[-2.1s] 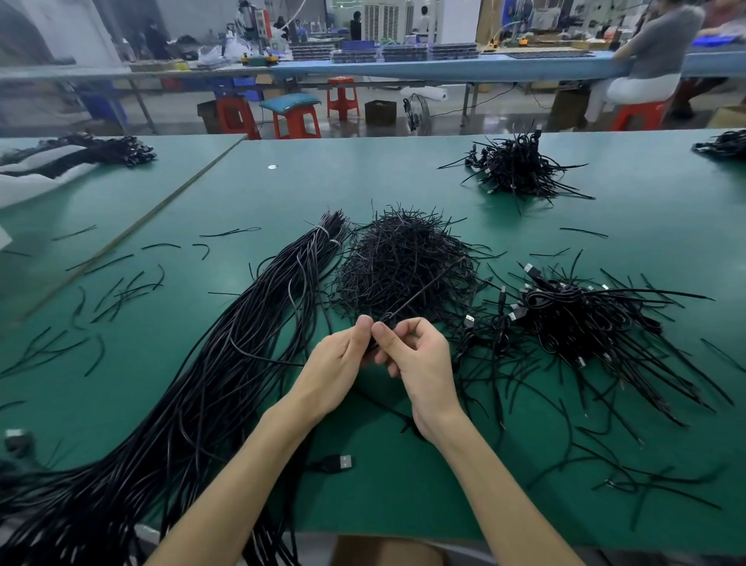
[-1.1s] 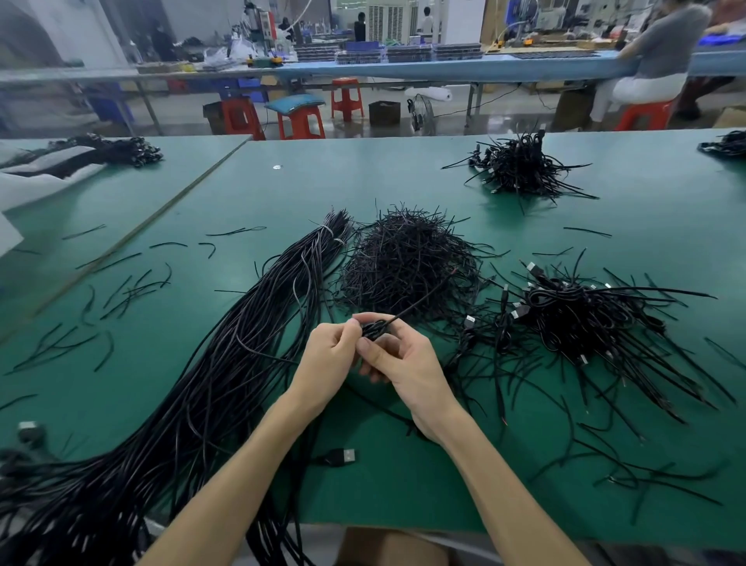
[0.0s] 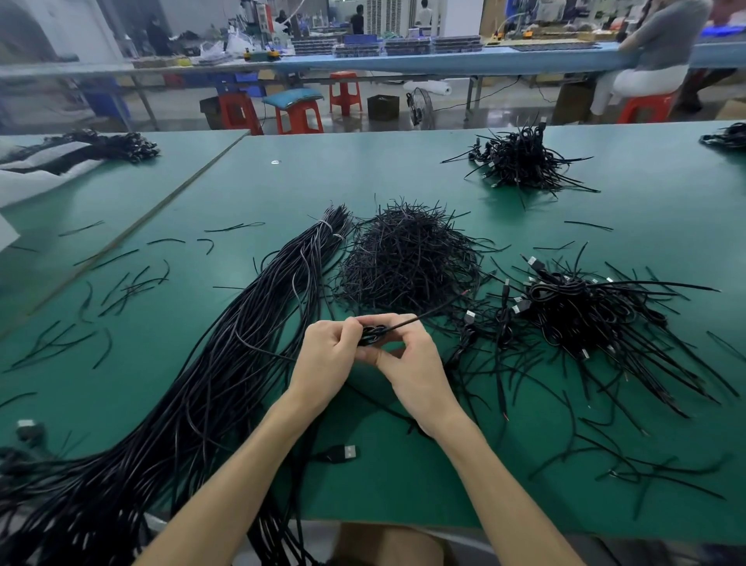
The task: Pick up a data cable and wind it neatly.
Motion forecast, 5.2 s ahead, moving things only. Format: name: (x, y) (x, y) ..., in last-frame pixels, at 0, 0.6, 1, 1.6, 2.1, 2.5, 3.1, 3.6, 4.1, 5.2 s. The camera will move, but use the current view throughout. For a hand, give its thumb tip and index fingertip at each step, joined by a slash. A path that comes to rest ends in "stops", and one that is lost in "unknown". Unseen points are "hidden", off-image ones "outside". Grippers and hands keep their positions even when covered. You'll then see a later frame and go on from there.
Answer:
coiled black USB cable: (365, 336) (364, 332) (357, 330) (357, 328) (360, 330) (361, 330) (356, 327) (352, 326) (355, 329) (364, 335)
left hand: (353, 317)/(356, 352) (352, 318)/(341, 356) (352, 319)/(345, 357) (350, 320)/(347, 346) (353, 321)/(350, 353) (354, 320)/(356, 347) (350, 320)/(344, 348) (348, 319)/(345, 354) (351, 320)/(344, 353) (360, 314)/(351, 352)
right hand: (353, 351)/(357, 320) (355, 344)/(355, 347) (351, 343)/(361, 351) (366, 335)/(374, 343) (364, 339)/(373, 335) (367, 337)/(371, 335) (366, 337)/(364, 340) (369, 338)/(363, 338) (370, 335)/(362, 341) (373, 336)/(373, 333)

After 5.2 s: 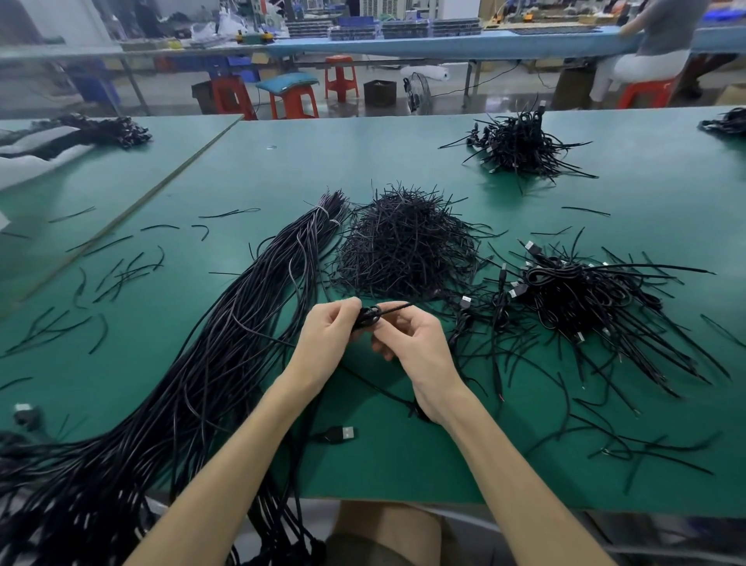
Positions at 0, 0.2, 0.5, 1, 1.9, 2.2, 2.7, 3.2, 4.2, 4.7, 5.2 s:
coiled black USB cable: (361, 319) (362, 320) (357, 326) (360, 323) (368, 316) (367, 324) (361, 323) (364, 329) (360, 337) (360, 338) (399, 300)
left hand: (358, 299)/(349, 336) (358, 295)/(348, 322) (353, 307)/(334, 336) (361, 286)/(339, 302) (362, 322)/(381, 314) (352, 317)/(380, 320) (368, 333)/(367, 310) (346, 329)/(382, 332) (355, 340)/(376, 340) (358, 321)/(379, 341) (397, 298)/(393, 289)
right hand: (370, 320)/(370, 317) (367, 324)/(367, 315) (362, 334)/(357, 328) (373, 321)/(369, 319) (379, 319)/(382, 311) (383, 316)/(389, 298) (370, 324)/(378, 304) (375, 324)/(383, 306) (370, 325)/(379, 307) (374, 323)/(372, 300) (394, 296)/(400, 288)

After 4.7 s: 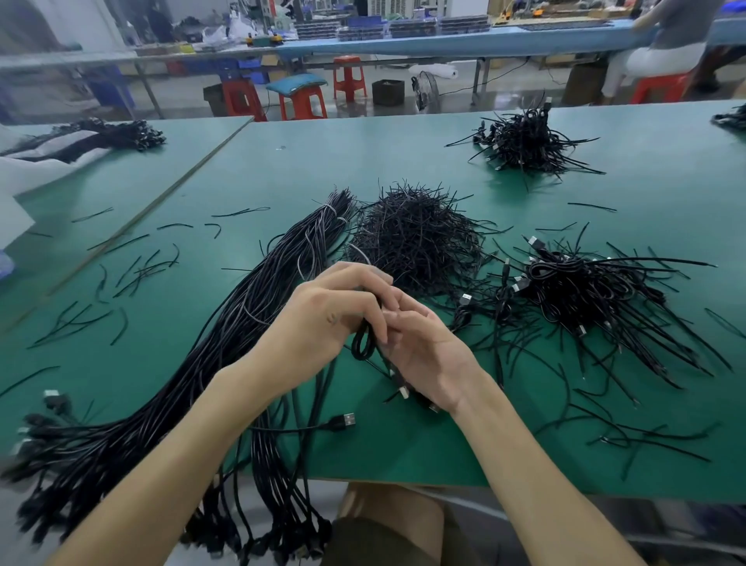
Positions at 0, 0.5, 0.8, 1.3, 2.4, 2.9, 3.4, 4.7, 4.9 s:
coiled black USB cable: (365, 329) (400, 291) (544, 274) hidden hidden hidden hidden hidden hidden
black USB data cable: (279, 429) (279, 429) (279, 429) (335, 366) (308, 377) (288, 379) (371, 374) (300, 333) (270, 314)
long tied bundle of black cables: (228, 352) (228, 352) (228, 352) (228, 352) (228, 352) (228, 352) (228, 352) (234, 338) (224, 336)
left hand: (363, 313)/(383, 331) (399, 290)/(395, 281) (383, 409)/(370, 377) (381, 315)/(381, 311) (282, 297)/(308, 305) (289, 291)/(316, 314) (298, 304)/(314, 287) (257, 268)/(246, 263) (253, 264)/(240, 263)
right hand: (378, 314)/(377, 293) (396, 288)/(402, 281) (501, 276)/(509, 285) (427, 339)/(427, 305) (290, 373)/(277, 424) (293, 387)/(278, 444) (438, 337)/(425, 410) (326, 330)/(320, 349) (262, 386)/(272, 373)

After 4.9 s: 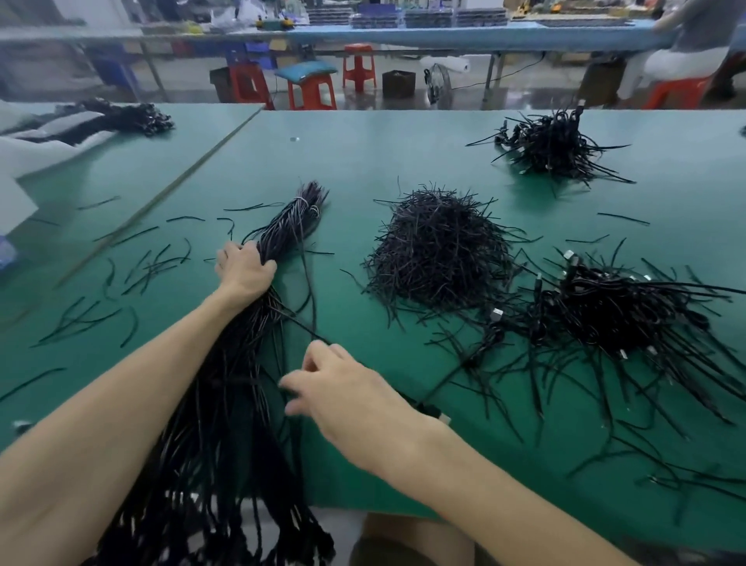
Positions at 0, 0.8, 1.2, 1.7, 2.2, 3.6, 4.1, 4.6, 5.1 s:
black USB data cable: (297, 324) (312, 328) (291, 338) (288, 354) (314, 335) (440, 322) (504, 352) (457, 312) (439, 322)
long tied bundle of black cables: (242, 341) (235, 372) (248, 361) stops
left hand: (270, 263)/(256, 261) (296, 263)/(254, 248) (279, 256)/(256, 248) (264, 252)/(268, 266) (271, 255)/(259, 250) (394, 291)/(410, 314) (437, 312)/(448, 341) (429, 299)/(443, 318) (423, 297)/(441, 319)
right hand: (288, 403)/(297, 387) (313, 326)/(327, 319) (282, 335)/(301, 348) (277, 348)/(297, 354) (307, 337)/(320, 358) (470, 329)/(502, 355) (502, 381)/(530, 422) (505, 275)/(528, 248) (459, 338)/(449, 312)

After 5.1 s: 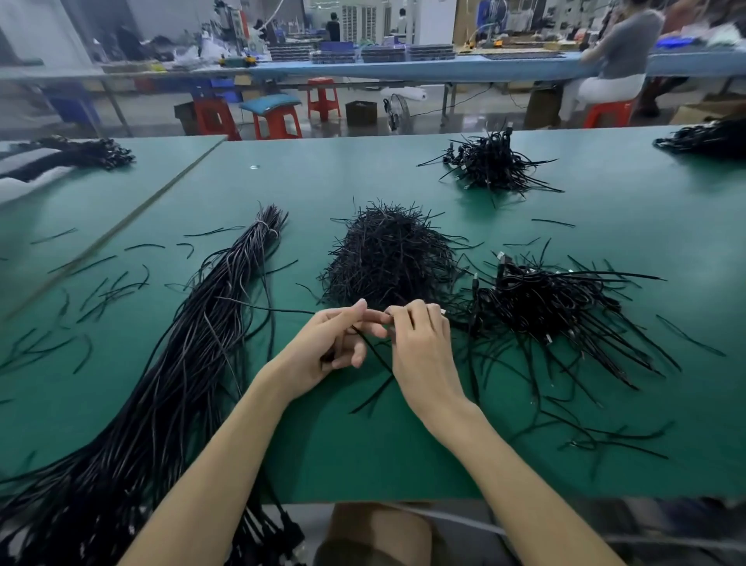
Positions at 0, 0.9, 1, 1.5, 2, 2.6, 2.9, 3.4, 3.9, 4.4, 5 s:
black USB data cable: (385, 324) (412, 331) (410, 335) (410, 354) (369, 335) (353, 341) (370, 341) (388, 335) (365, 333) (350, 344) (371, 321)
left hand: (366, 301)/(386, 321) (335, 289)/(351, 277) (333, 294)/(347, 283) (357, 299)/(372, 315) (340, 286)/(369, 287) (277, 275)/(283, 279) (346, 302)/(347, 348) (393, 326)/(399, 346) (352, 291)/(396, 295) (317, 283)/(299, 313) (377, 323)/(366, 340)
right hand: (404, 338)/(393, 315) (431, 301)/(425, 302) (428, 302)/(422, 304) (432, 302)/(429, 302) (377, 329)/(376, 322) (364, 338)/(380, 355) (384, 320)/(398, 339) (405, 309)/(393, 334) (371, 333)/(379, 353) (367, 343)/(389, 358) (389, 319)/(397, 339)

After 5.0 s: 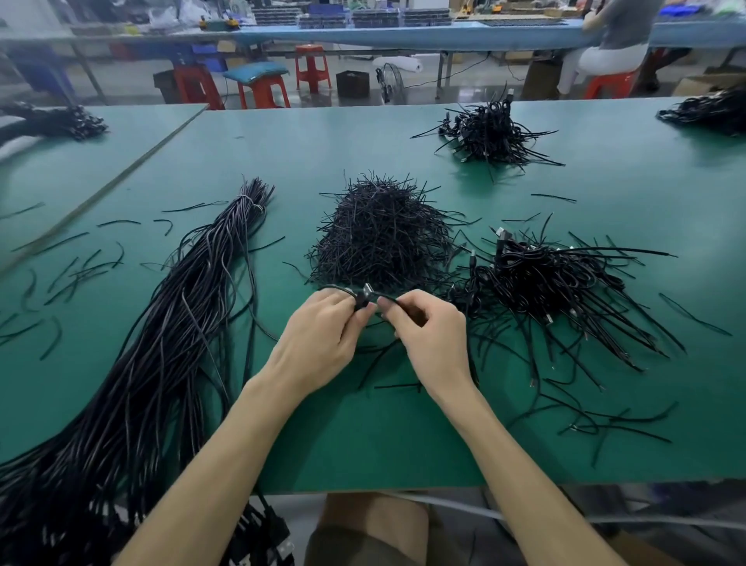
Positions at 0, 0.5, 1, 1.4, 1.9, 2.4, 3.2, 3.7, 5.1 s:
black USB data cable: (361, 301) (330, 309) (361, 315) (365, 308) (354, 294) (347, 303) (356, 306) (364, 310) (370, 304)
left hand: (367, 303)/(356, 321) (304, 258)/(320, 259) (372, 301)/(343, 357) (378, 304)/(358, 333) (365, 289)/(378, 274) (336, 268)/(371, 261) (351, 287)/(356, 313) (355, 283)/(379, 297) (363, 294)/(365, 297)
right hand: (380, 299)/(388, 320) (354, 323)/(358, 340) (367, 327)/(372, 330) (381, 315)/(378, 310) (377, 311)/(370, 283) (361, 313)/(372, 314) (341, 330)/(358, 282) (356, 318)/(365, 288) (361, 315)/(374, 279)

